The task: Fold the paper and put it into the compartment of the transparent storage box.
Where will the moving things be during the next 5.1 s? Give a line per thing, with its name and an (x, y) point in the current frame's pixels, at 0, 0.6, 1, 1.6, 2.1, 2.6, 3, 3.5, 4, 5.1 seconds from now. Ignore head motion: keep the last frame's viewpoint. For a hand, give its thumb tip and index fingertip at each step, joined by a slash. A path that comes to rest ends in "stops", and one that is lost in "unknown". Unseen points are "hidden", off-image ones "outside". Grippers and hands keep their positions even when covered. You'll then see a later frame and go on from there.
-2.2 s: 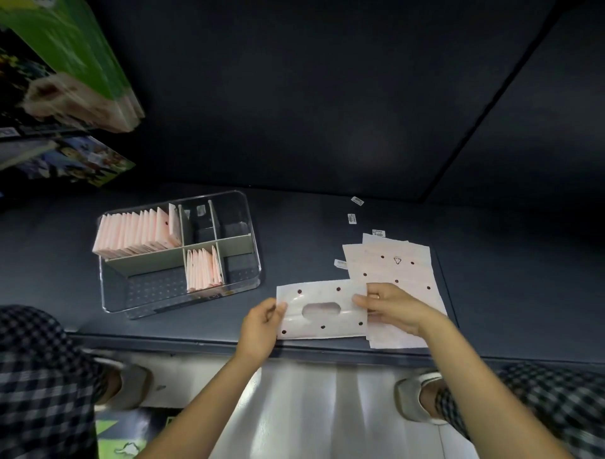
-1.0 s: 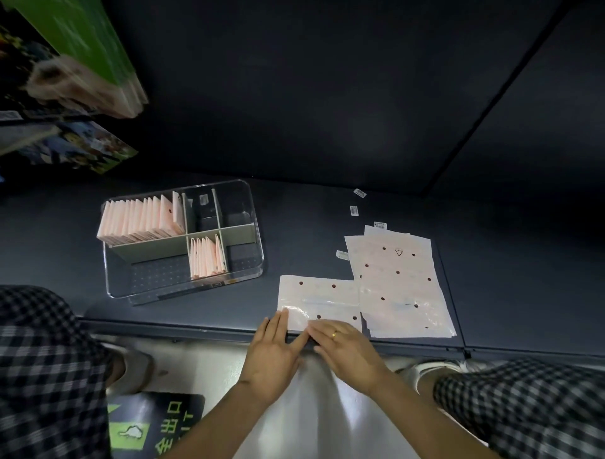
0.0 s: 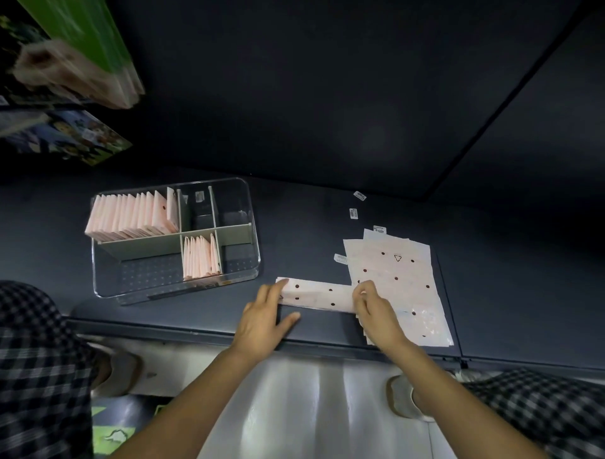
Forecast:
pink dotted paper bag: (317, 295) (318, 295) (314, 293) (318, 295) (308, 296) (312, 294) (311, 290) (311, 293) (308, 297) (263, 280)
left hand: (298, 310)/(287, 277) (315, 328)/(312, 288) (316, 329)/(318, 294) (316, 328)/(319, 293) (301, 333)/(301, 314) (297, 306)/(296, 304) (308, 340)/(306, 309) (323, 343)/(317, 302) (315, 345)/(315, 307) (251, 274)/(245, 272)
right hand: (358, 294)/(358, 298) (356, 283)/(353, 287) (319, 301)/(315, 281) (356, 312)/(348, 293) (322, 336)/(320, 331) (317, 305)/(320, 312) (318, 294)/(329, 305) (329, 282)/(326, 288) (302, 278)/(296, 273) (271, 281)/(275, 279)

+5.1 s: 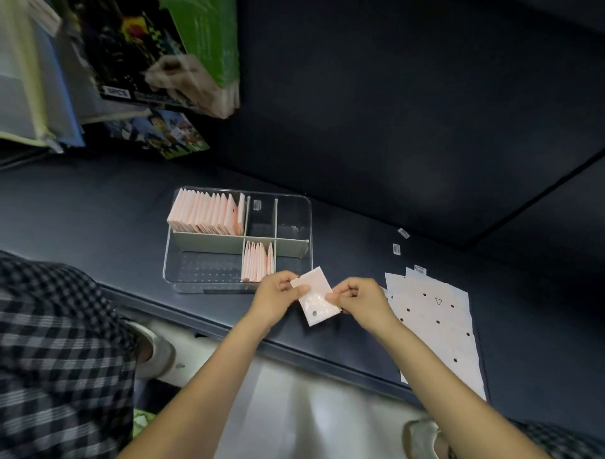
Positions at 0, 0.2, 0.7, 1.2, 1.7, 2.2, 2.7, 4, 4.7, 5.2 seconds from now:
pink dotted paper bag: (316, 296) (310, 263) (283, 264) (279, 263) (292, 263) stops
pink dotted paper bag: (437, 327) (437, 327) (437, 327) (437, 327) (435, 332) (415, 333) (363, 347) (355, 335) (353, 334) (360, 325)
left hand: (307, 288)/(304, 286) (282, 275)/(278, 260) (268, 279)/(272, 259) (275, 282)/(279, 263) (279, 291)/(279, 269) (336, 340)/(343, 304) (338, 350)/(342, 349) (340, 394)/(352, 352) (330, 357)/(332, 321) (337, 333)/(332, 300)
right hand: (325, 299)/(331, 299) (319, 265)/(321, 268) (283, 262)/(284, 268) (300, 275)/(295, 266) (413, 362)/(424, 350) (389, 338)/(387, 342) (382, 320)/(371, 333) (360, 355)/(357, 332) (386, 382)/(373, 347) (381, 323)/(384, 327)

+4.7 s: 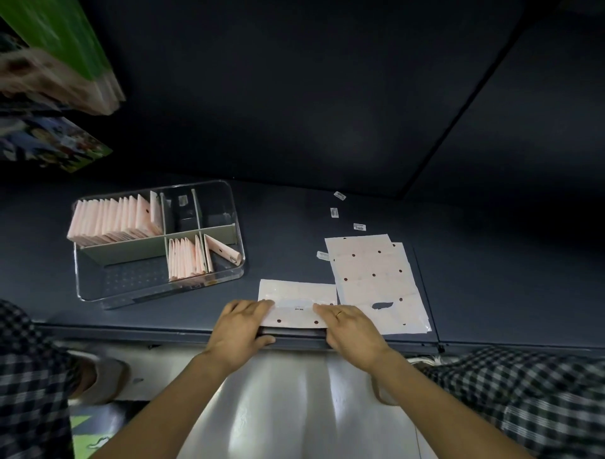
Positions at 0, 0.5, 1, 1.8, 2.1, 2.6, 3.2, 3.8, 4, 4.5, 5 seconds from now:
pink dotted paper bag: (298, 304) (303, 291) (299, 292) (298, 294) (296, 293) (294, 297) (296, 291) (293, 292) (295, 300) (292, 302) (287, 324)
left hand: (277, 331)/(274, 296) (280, 307)/(269, 276) (298, 331)/(301, 294) (297, 331)/(301, 296) (296, 326)/(297, 298) (285, 313)/(286, 311) (299, 325)/(297, 293) (310, 343)/(309, 303) (312, 346)/(311, 307) (294, 356)/(292, 308) (267, 333)/(272, 300)
right hand: (337, 340)/(321, 311) (325, 286)/(330, 289) (327, 285)/(336, 283) (327, 308)/(325, 288) (336, 320)/(332, 312) (297, 324)/(301, 310) (306, 295)/(311, 307) (303, 277)/(297, 283) (290, 280)/(281, 286) (294, 287)/(286, 287) (303, 311)/(305, 314)

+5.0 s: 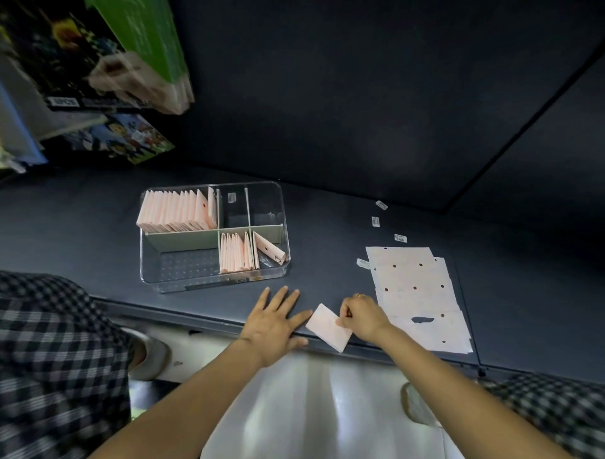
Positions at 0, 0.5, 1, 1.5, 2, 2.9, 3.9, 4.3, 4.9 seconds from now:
pink dotted paper bag: (269, 248) (263, 241) (252, 238) (253, 242) (251, 241) (261, 250) stops
pink dotted paper bag: (329, 327) (326, 297) (276, 238) (262, 243) (258, 245) (269, 248) stops
pink dotted paper bag: (415, 296) (415, 296) (415, 296) (415, 296) (415, 296) (412, 295) (352, 319) (349, 306) (346, 309)
left hand: (307, 334)/(313, 302) (285, 272)/(282, 246) (274, 257)/(266, 257) (257, 258)/(256, 255) (263, 267)/(265, 258) (280, 286)/(279, 256) (332, 326)/(321, 334) (317, 299)/(317, 295) (330, 355)/(337, 318)
right hand: (341, 316)/(345, 320) (332, 295)/(335, 296) (283, 231)/(284, 233) (266, 247)/(265, 261) (281, 251)/(279, 252) (391, 333)/(403, 329) (344, 334)/(352, 324) (383, 291)/(404, 299) (374, 290)/(381, 295)

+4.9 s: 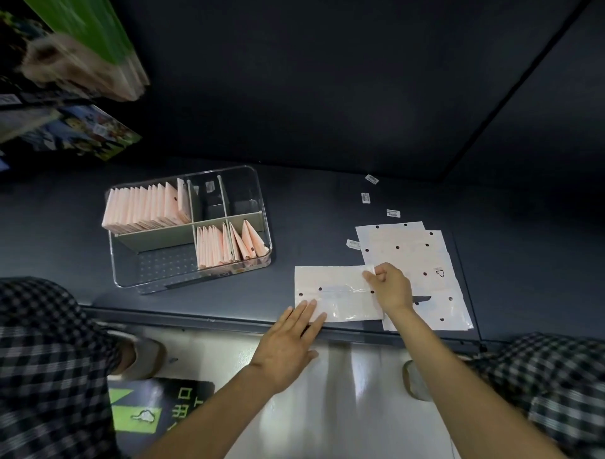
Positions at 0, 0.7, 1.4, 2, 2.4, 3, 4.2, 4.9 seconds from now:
pink dotted paper bag: (337, 293) (336, 293) (337, 277) (337, 277) (336, 277) (325, 280) stops
left hand: (321, 343)/(325, 305) (317, 331)/(321, 293) (335, 313)/(331, 271) (335, 315)/(333, 284) (334, 314)/(336, 279) (323, 305)/(323, 290) (340, 331)/(329, 288) (344, 343)/(340, 294)
right hand: (366, 272)/(373, 277) (380, 311)/(361, 286) (363, 275)/(374, 269) (328, 292)/(323, 263) (366, 291)/(362, 261) (333, 312)/(331, 307) (335, 288)/(342, 281) (332, 266)/(319, 255)

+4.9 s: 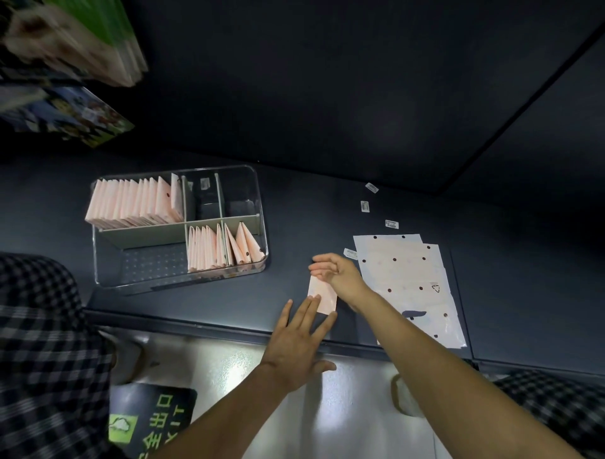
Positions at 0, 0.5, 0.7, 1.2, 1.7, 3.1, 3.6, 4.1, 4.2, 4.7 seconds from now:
pink dotted paper bag: (322, 292) (324, 304) (322, 310) (296, 253) (251, 235) (253, 243) stops
pink dotted paper bag: (412, 291) (412, 291) (412, 291) (412, 291) (412, 291) (410, 290) (387, 287) (345, 297) (344, 297) (341, 309)
left hand: (338, 357)/(336, 306) (304, 347)/(307, 313) (284, 329)/(286, 306) (266, 273)/(261, 245) (249, 264)/(241, 256) (302, 302)/(306, 286) (332, 337)/(340, 305) (328, 314)/(327, 316) (327, 312)/(327, 314) (322, 316)/(308, 333)
right hand: (328, 275)/(316, 263) (323, 295)/(322, 282) (325, 301)/(327, 299) (297, 249)/(309, 247) (255, 230)/(258, 229) (383, 341)/(391, 319) (363, 315)/(362, 319) (345, 303)/(350, 308) (334, 313)/(343, 316) (344, 330)/(346, 306)

